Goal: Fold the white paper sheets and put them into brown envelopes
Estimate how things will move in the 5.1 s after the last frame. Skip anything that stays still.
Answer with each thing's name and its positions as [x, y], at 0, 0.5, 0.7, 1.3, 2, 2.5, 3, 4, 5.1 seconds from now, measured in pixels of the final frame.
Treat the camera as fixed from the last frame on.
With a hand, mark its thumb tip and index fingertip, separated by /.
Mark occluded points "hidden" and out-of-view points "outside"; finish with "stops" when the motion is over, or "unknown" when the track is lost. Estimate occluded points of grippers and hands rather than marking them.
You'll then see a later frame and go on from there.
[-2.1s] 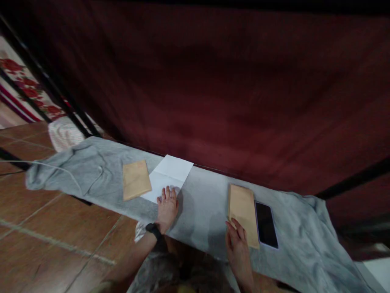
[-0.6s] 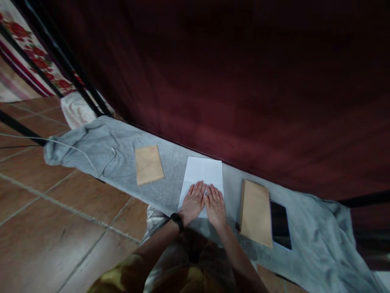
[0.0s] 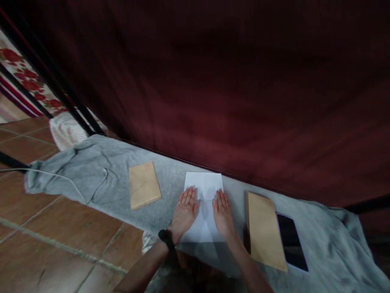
left hand: [196, 204]/[195, 191] [197, 185]/[196, 176] [194, 183]/[192, 174] [197, 197]/[197, 186] [185, 243]/[191, 227] [180, 236]/[190, 229] [183, 204]/[187, 200] [181, 212]/[185, 201] [188, 205]/[184, 193]
right hand: [213, 203]/[216, 193] [205, 183]/[206, 176] [210, 182]/[214, 175] [214, 196]/[217, 187] [219, 224]/[224, 211] [227, 230]/[223, 218] [223, 228]/[219, 222] [225, 221]/[226, 212] [215, 209]/[220, 197]

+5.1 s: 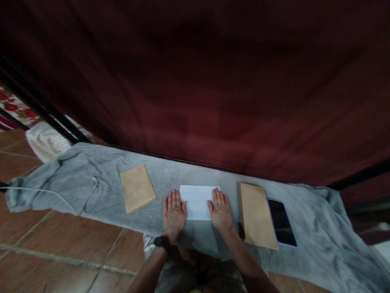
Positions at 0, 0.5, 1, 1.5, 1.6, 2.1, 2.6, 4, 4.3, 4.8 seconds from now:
white paper sheet: [199, 203] [199, 202] [200, 202] [199, 203] [198, 202] [199, 200] [215, 190] [204, 208] stops
left hand: [183, 203]/[179, 191] [204, 200]/[201, 188] [190, 200]/[190, 188] [182, 202]/[178, 190] [181, 203]/[178, 193] [184, 204]/[182, 201] [189, 202]/[184, 196] [195, 207]/[192, 194] [194, 206]/[190, 193] [200, 207]/[198, 194]
right hand: [210, 202]/[214, 191] [211, 203]/[214, 191] [193, 200]/[195, 189] [210, 204]/[215, 192] [211, 205]/[217, 193] [210, 207]/[215, 195] [226, 196]/[214, 188] [213, 208]/[215, 196] [216, 209]/[219, 197] [214, 206]/[218, 195]

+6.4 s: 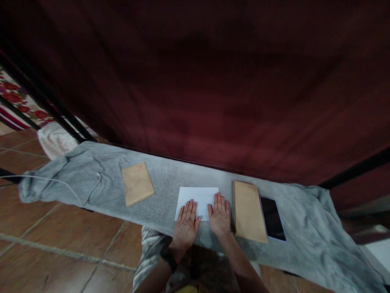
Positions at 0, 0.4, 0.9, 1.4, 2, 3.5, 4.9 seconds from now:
white paper sheet: [197, 203] [199, 203] [199, 203] [199, 203] [199, 204] [201, 190] [199, 206]
left hand: [199, 219]/[197, 203] [194, 223]/[198, 208] [196, 221]/[197, 205] [190, 212]/[186, 197] [185, 204]/[180, 192] [190, 199]/[191, 198] [186, 204]/[184, 193]
right hand: [210, 206]/[216, 195] [195, 210]/[197, 198] [203, 204]/[207, 193] [210, 212]/[215, 199] [211, 212]/[215, 200] [212, 202]/[208, 202] [210, 228]/[203, 230]

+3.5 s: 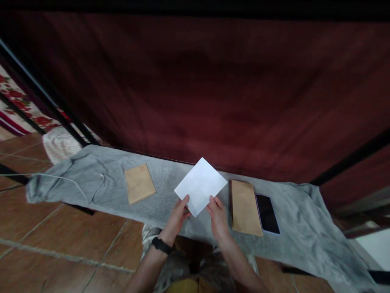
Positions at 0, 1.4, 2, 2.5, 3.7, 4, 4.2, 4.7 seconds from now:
white paper sheet: [200, 186] [198, 203] [196, 203] stops
left hand: [190, 196]/[190, 195] [186, 201]/[185, 191] [202, 203]/[202, 193] [188, 203]/[185, 191] [184, 196]/[191, 196] [183, 200]/[188, 200] [190, 202]/[189, 199] [192, 199]/[183, 189]
right hand: [210, 197]/[206, 197] [209, 222]/[202, 224] [203, 205]/[204, 195] [209, 206]/[215, 196] [196, 213]/[192, 211] [199, 205]/[196, 205] [203, 200]/[201, 198] [207, 202]/[205, 195]

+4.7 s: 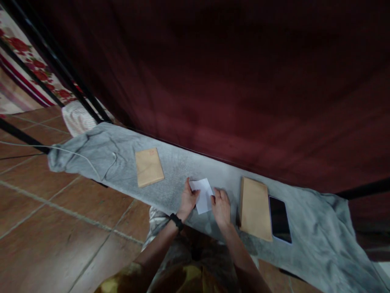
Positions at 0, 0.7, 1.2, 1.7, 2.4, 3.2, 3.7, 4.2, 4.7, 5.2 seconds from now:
white paper sheet: [202, 195] [209, 186] [207, 193] [207, 194] [208, 192] [207, 192] [210, 195] [204, 199] stops
left hand: [200, 191]/[192, 179] [212, 196]/[210, 189] [219, 215]/[217, 197] [213, 208]/[210, 192] [208, 197]/[211, 186] [198, 200]/[204, 195] [200, 192]/[201, 192] [196, 183]/[199, 181] [195, 184]/[198, 184] [209, 202]/[208, 190]
right hand: [215, 196]/[214, 189] [218, 202]/[212, 189] [216, 213]/[211, 203] [215, 217]/[216, 203] [208, 194]/[211, 185] [213, 200]/[220, 189] [220, 202]/[217, 199] [219, 195]/[217, 195] [208, 199]/[207, 190] [207, 205]/[207, 192]

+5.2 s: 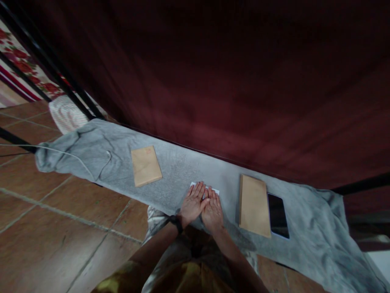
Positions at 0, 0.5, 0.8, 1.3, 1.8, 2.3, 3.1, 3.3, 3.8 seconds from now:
left hand: [208, 201]/[207, 188] [208, 209]/[210, 193] [208, 207]/[210, 193] [204, 204]/[205, 190] [199, 194]/[201, 185] [199, 186]/[204, 188] [190, 197]/[199, 195] [206, 199]/[208, 192] [199, 190]/[200, 180]
right hand: [206, 204]/[206, 190] [210, 208]/[213, 195] [214, 207]/[216, 196] [208, 207]/[213, 193] [209, 206]/[215, 193] [217, 199]/[221, 188] [215, 212]/[208, 204] [213, 214]/[208, 205] [208, 218]/[211, 203]

